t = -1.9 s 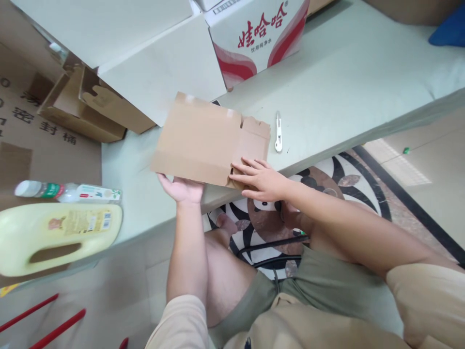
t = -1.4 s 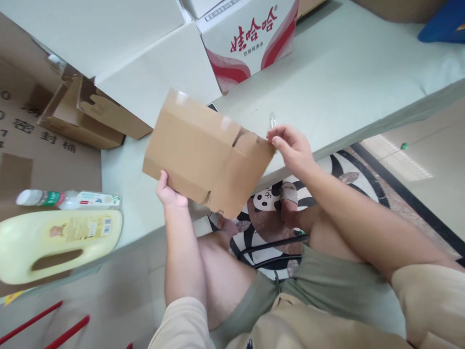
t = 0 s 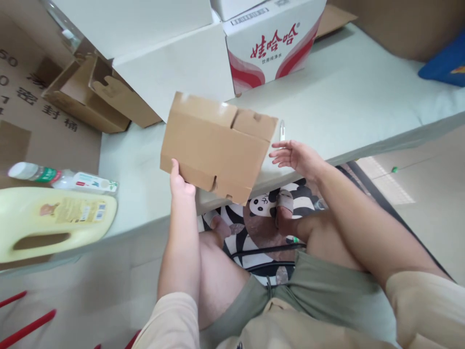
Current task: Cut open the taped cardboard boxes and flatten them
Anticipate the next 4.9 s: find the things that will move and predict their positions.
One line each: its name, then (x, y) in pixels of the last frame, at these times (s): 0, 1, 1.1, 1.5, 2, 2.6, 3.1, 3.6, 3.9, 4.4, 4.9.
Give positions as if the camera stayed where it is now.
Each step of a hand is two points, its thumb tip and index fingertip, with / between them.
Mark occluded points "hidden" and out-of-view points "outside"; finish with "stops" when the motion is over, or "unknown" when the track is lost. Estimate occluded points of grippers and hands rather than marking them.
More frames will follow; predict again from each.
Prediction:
brown cardboard box: (218, 147) outside (321, 30) stops
white utility knife: (282, 133) (282, 133) (282, 133) (277, 143) (226, 140) (130, 94) (179, 118) (261, 157) (262, 150) (268, 139) (280, 137)
taped brown cardboard box: (126, 98) (126, 98) (126, 98) (126, 98) (126, 98) (128, 99) (167, 120) (219, 148) (218, 142) (224, 152) (215, 149)
left hand: (176, 156)/(184, 155) (198, 160)/(203, 165) (198, 158)/(203, 164) (196, 165)/(201, 171) (175, 168)/(183, 177) (171, 165)/(175, 173) (123, 179)/(119, 179) (174, 152)/(184, 152) (181, 146)/(171, 139) (187, 161)/(172, 140) (169, 162)/(172, 153)
right hand: (279, 143)/(271, 150) outside/(377, 39) (352, 67)/(333, 102) (279, 158)/(278, 149) (232, 146)/(231, 144) (125, 104)/(124, 83) unknown

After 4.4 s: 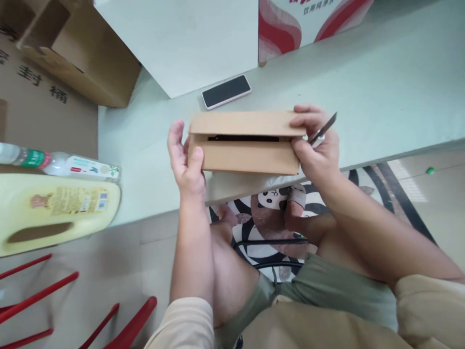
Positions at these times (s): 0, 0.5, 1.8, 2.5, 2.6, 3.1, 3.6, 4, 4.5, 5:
white utility knife: (321, 133) (332, 128) (298, 195) (279, 197) (278, 197) (375, 157) (336, 166) (287, 177) (272, 163) (270, 160)
taped brown cardboard box: (246, 142) (232, 136) (235, 165) (235, 163) (235, 163) (248, 159) (264, 166) (268, 172) (267, 178) (266, 176)
left hand: (201, 153)/(180, 123) (177, 152)/(180, 139) (191, 147)/(183, 129) (191, 145)/(196, 137) (191, 145)/(196, 137) (191, 146)/(199, 136) (210, 145)/(215, 135) (218, 153)/(222, 137) stops
right hand: (290, 140)/(290, 118) (306, 130)/(288, 127) (274, 194)/(247, 196) (271, 190)/(243, 192) (271, 191)/(244, 192) (418, 123)/(346, 128) unknown

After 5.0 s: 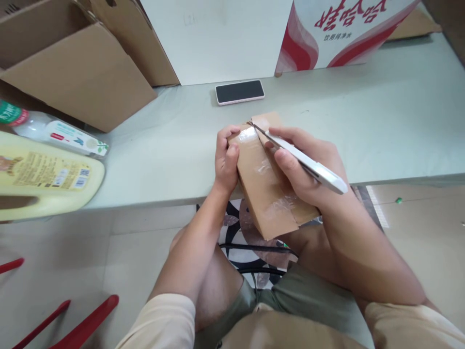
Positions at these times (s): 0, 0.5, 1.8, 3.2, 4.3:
white utility knife: (302, 158) (364, 203) (430, 206) (382, 278) (388, 263)
taped brown cardboard box: (272, 179) (274, 176) (274, 171) (266, 166) (268, 166)
left hand: (236, 145)/(238, 132) (235, 144)/(238, 133) (231, 139)/(233, 129) (216, 128)/(215, 132) (218, 128)/(215, 132)
right hand: (269, 154)/(264, 135) (313, 173)/(303, 183) (428, 194)/(374, 172) (349, 273)/(309, 236) (333, 231)/(324, 236)

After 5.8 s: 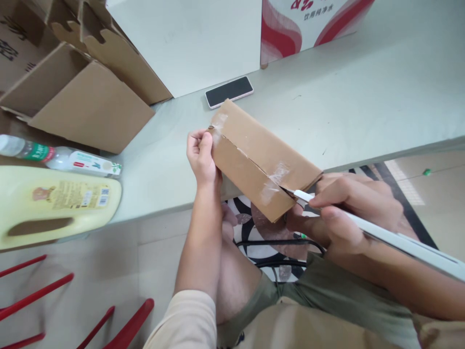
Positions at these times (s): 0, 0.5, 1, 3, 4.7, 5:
white utility knife: (378, 233) (381, 224) hidden (384, 222) (294, 163) (312, 144)
taped brown cardboard box: (262, 159) (264, 158) (264, 158) (262, 160) (236, 150) (259, 121)
left hand: (205, 131)/(207, 136) (207, 131)/(207, 136) (208, 132)/(207, 136) (206, 130)/(207, 137) (190, 138)/(192, 144) (216, 135)/(215, 129)
right hand: (316, 207)/(317, 218) (328, 204)/(322, 212) unknown

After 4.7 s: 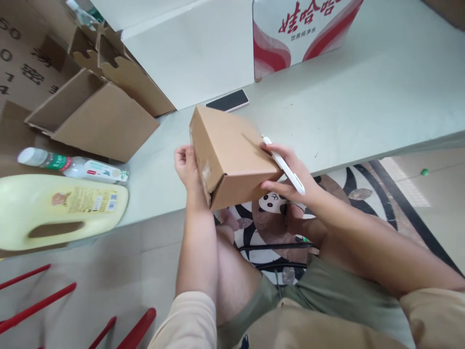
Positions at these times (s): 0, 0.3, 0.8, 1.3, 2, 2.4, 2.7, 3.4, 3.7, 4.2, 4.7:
white utility knife: (283, 165) (300, 148) (303, 143) (289, 161) (335, 115) (337, 118) (340, 134) (313, 156) (319, 159) (328, 165) (334, 152)
taped brown cardboard box: (232, 155) (252, 129) (256, 126) (250, 111) (267, 129) (271, 128) (268, 128) (263, 127) (265, 126) (261, 127) (259, 127)
left hand: (191, 145)/(193, 151) (214, 142)/(214, 137) (222, 159)/(230, 137) (244, 175)/(229, 133) (279, 183)/(273, 156) (283, 182)/(279, 158) (282, 179)/(276, 156) (279, 178)/(271, 152) (278, 179)/(271, 153) (269, 175)/(261, 150) (264, 171)/(254, 148)
right hand: (259, 189)/(262, 148) (274, 160)/(285, 128) (287, 140)/(286, 127) (266, 160)/(265, 146) (325, 95)/(309, 99) (325, 101)/(310, 104) (317, 111)/(300, 122) (297, 144)/(292, 139) (301, 146)/(293, 142) (305, 151)/(293, 152) (319, 134)/(302, 133)

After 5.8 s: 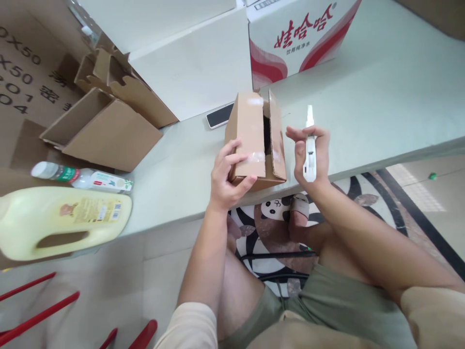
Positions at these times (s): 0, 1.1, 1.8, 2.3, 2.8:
white utility knife: (310, 147) (287, 171) (288, 158) stops
taped brown cardboard box: (255, 139) (242, 135) (245, 141) stops
left hand: (256, 181)/(248, 158) (222, 162)/(208, 148) (213, 165)/(194, 158) (212, 167)/(203, 161) (211, 170)/(205, 162)
right hand: (296, 144)/(298, 135) (267, 178)/(270, 164) (274, 163)/(275, 150) stops

